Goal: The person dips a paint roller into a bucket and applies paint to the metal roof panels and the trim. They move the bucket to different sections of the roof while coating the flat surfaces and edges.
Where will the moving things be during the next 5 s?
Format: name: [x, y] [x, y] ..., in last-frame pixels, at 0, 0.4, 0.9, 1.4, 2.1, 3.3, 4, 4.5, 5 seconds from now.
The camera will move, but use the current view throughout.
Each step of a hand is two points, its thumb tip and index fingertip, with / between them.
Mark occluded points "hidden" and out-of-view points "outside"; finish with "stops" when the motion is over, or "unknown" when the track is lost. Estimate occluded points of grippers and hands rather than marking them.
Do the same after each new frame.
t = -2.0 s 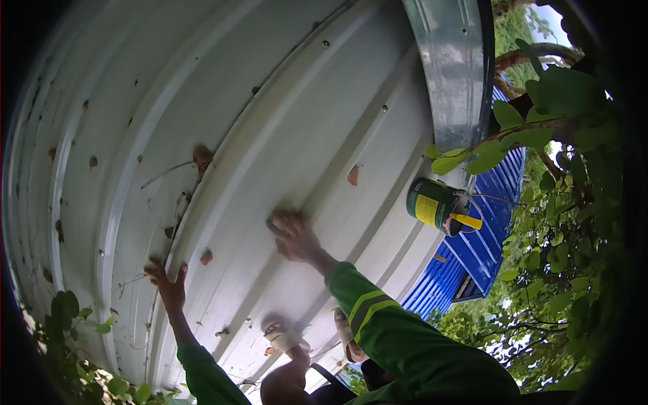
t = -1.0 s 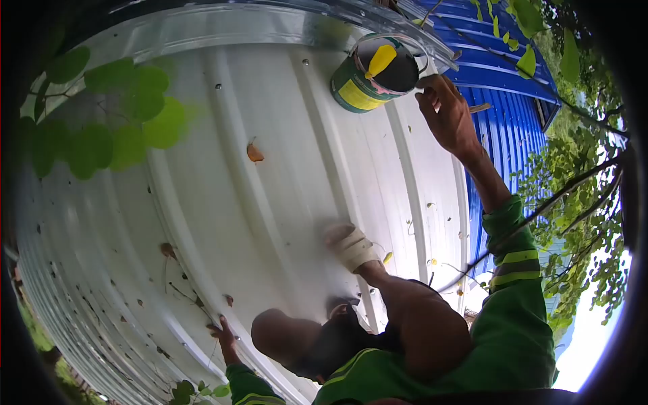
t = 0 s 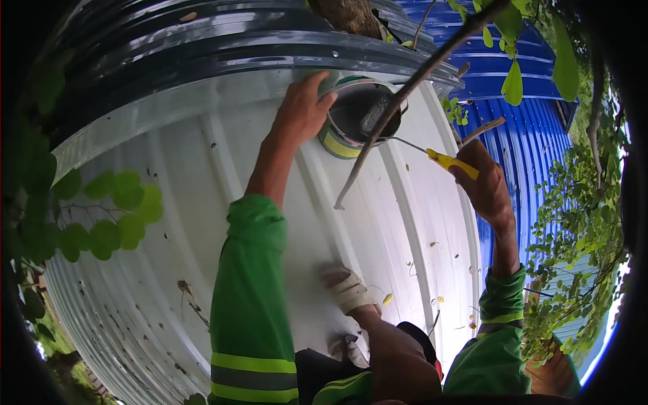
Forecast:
green paint bucket with yellow label: [358, 117] [363, 124] [238, 199] [187, 259] stops
paint roller with yellow handle: [417, 148] [402, 151] [275, 191] [213, 256] [184, 262] [211, 260] [226, 264] [232, 266] [234, 270]
left hand: [331, 91]/[324, 72] [364, 97]/[361, 92] [176, 196]/[178, 185] [163, 283]/[163, 276] [238, 325]/[213, 322] stops
right hand: [455, 169]/[461, 157] [432, 174]/[441, 158] [333, 218]/[339, 204] [242, 270]/[250, 262] [189, 270]/[195, 261] [248, 261]/[227, 257] [267, 284]/[257, 273] [266, 289]/[265, 291] [266, 291]/[264, 289]

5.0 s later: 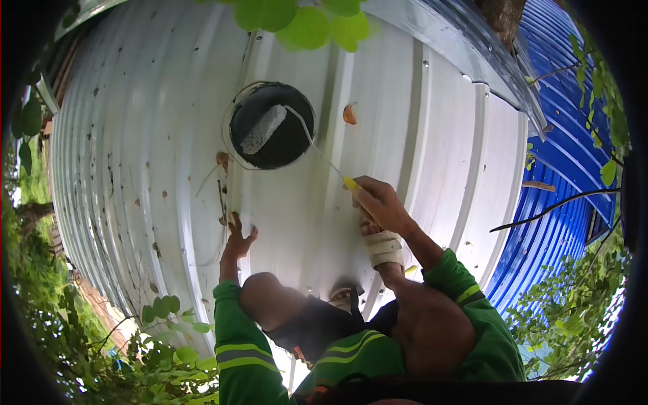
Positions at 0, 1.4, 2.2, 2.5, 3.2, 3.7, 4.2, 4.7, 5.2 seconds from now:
paint roller with yellow handle: [324, 158] [330, 147] [422, 57] [408, 30] [403, 26] [401, 29] [416, 42] outside [375, 2]
left hand: [258, 231]/[231, 212] [258, 230]/[232, 213] [255, 247]/[231, 213] [258, 245]/[232, 213] [232, 210]/[229, 206] [232, 208]/[228, 210] [216, 205]/[214, 208] [210, 199]/[212, 203] [212, 200]/[212, 204]
right hand: [359, 193]/[351, 192] [373, 186]/[362, 184] [442, 99]/[443, 89] [420, 51]/[421, 43] [413, 50]/[416, 43] [413, 52]/[415, 47] [429, 73]/[431, 66] outside [394, 32]/[392, 34]

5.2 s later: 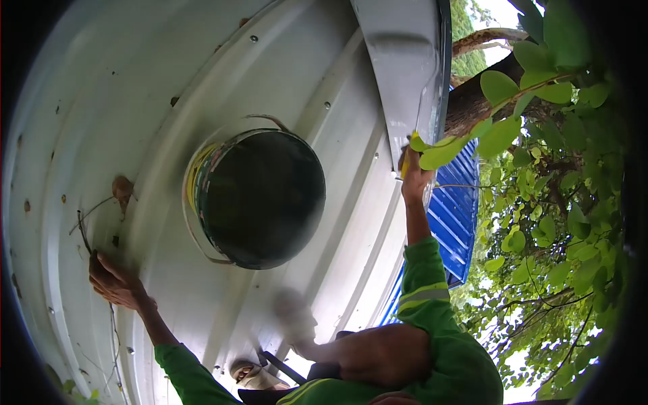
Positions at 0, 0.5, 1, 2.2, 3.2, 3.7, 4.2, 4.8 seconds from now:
paint roller with yellow handle: [418, 109] [395, 64] [403, 73] outside [407, 148] [408, 186] [410, 184] [388, 168]
left hand: [101, 255]/[93, 255] [100, 254]/[93, 251] [102, 253]/[93, 250] [102, 250]/[94, 252] [105, 253]/[94, 251] [97, 248]/[83, 250] [92, 244]/[78, 246] [100, 245]/[87, 248]
right hand: [414, 146]/[408, 143] [398, 107]/[411, 95] [398, 106]/[411, 94] [335, 12]/outside [387, 150]/[394, 138] [404, 210]/[413, 201] [406, 202]/[415, 194] [385, 192]/[394, 183]

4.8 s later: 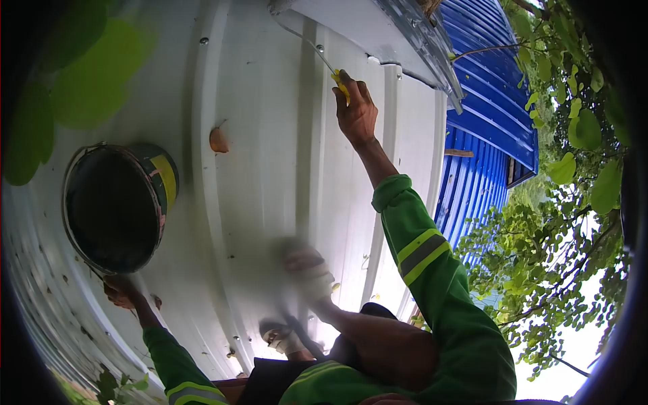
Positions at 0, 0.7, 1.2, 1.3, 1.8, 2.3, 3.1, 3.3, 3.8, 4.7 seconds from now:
paint roller with yellow handle: [322, 57] [300, 34] [375, 95] [384, 121] [411, 143] [425, 118] [408, 122] [408, 119] [400, 119] [435, 154]
left hand: [106, 275]/[105, 279] [106, 278]/[105, 280] [107, 273]/[106, 278] [109, 270]/[106, 273] [128, 264]/[107, 259] [125, 263]/[105, 261] unknown
right hand: [337, 90]/[342, 71] [308, 61]/[313, 39] [385, 133]/[391, 119] [388, 162]/[386, 154] [408, 169]/[388, 160] [426, 125]/[411, 124] [409, 134]/[399, 135] [407, 130]/[400, 131] [401, 132]/[387, 133] [435, 165]/[422, 161]

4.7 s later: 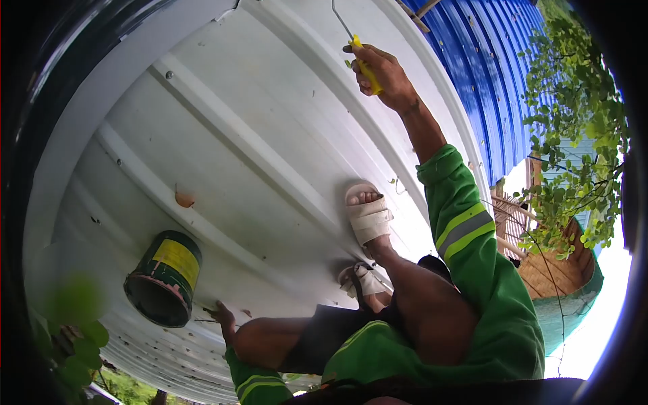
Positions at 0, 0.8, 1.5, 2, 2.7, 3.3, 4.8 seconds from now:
paint roller with yellow handle: [350, 34] [377, 18] [388, 16] [414, 9] [331, 33] [335, 31] [287, 22]
right hand: [359, 48]/[348, 54] outside/[357, 0] outside outside [319, 6]/[320, 24] [317, 8]/[324, 26] [276, 27]/[292, 21]

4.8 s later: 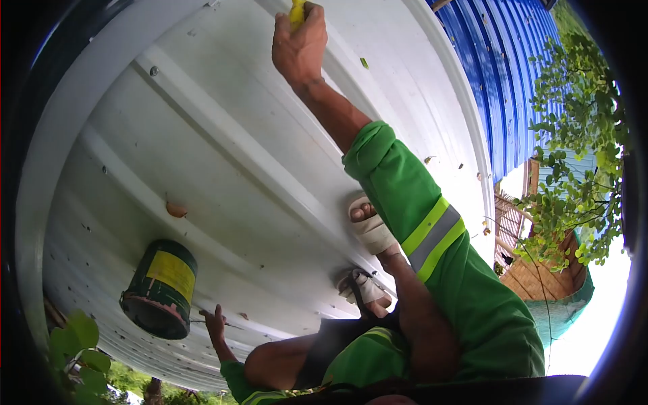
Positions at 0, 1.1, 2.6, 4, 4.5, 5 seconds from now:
paint roller with yellow handle: [298, 10] [418, 48] outside [463, 10] hidden hidden
left hand: [217, 304]/[200, 311] [230, 308]/[216, 311] [313, 36]/[283, 14] [315, 35]/[286, 14] unknown
right hand: [283, 16]/[304, 8] [427, 80]/[403, 73] outside outside unknown

